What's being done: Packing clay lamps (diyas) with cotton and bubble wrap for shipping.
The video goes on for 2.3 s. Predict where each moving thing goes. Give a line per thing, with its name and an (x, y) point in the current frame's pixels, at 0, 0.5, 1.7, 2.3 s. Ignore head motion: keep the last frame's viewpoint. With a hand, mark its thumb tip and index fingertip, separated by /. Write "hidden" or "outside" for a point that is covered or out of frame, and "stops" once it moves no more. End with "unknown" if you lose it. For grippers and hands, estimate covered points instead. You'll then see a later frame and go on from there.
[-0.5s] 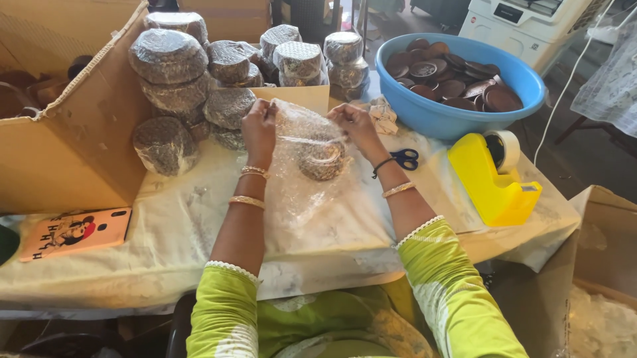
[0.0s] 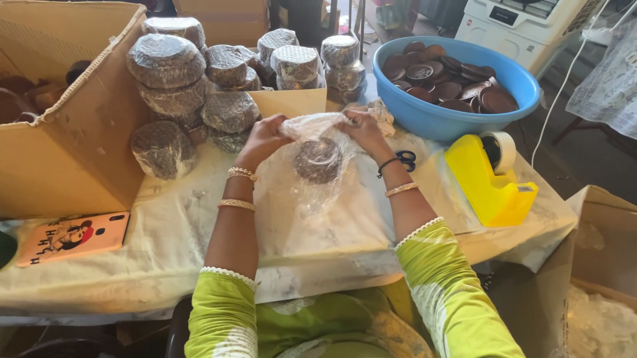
clear bubble wrap sheet: (315, 159) (310, 151) (338, 150) (338, 136)
left hand: (296, 132)/(291, 121) (289, 117)/(284, 108) (313, 131)/(307, 115) (321, 130)/(317, 117)
right hand: (333, 126)/(339, 119) (334, 117)/(341, 118) (355, 106)/(351, 91) (375, 102)/(372, 91)

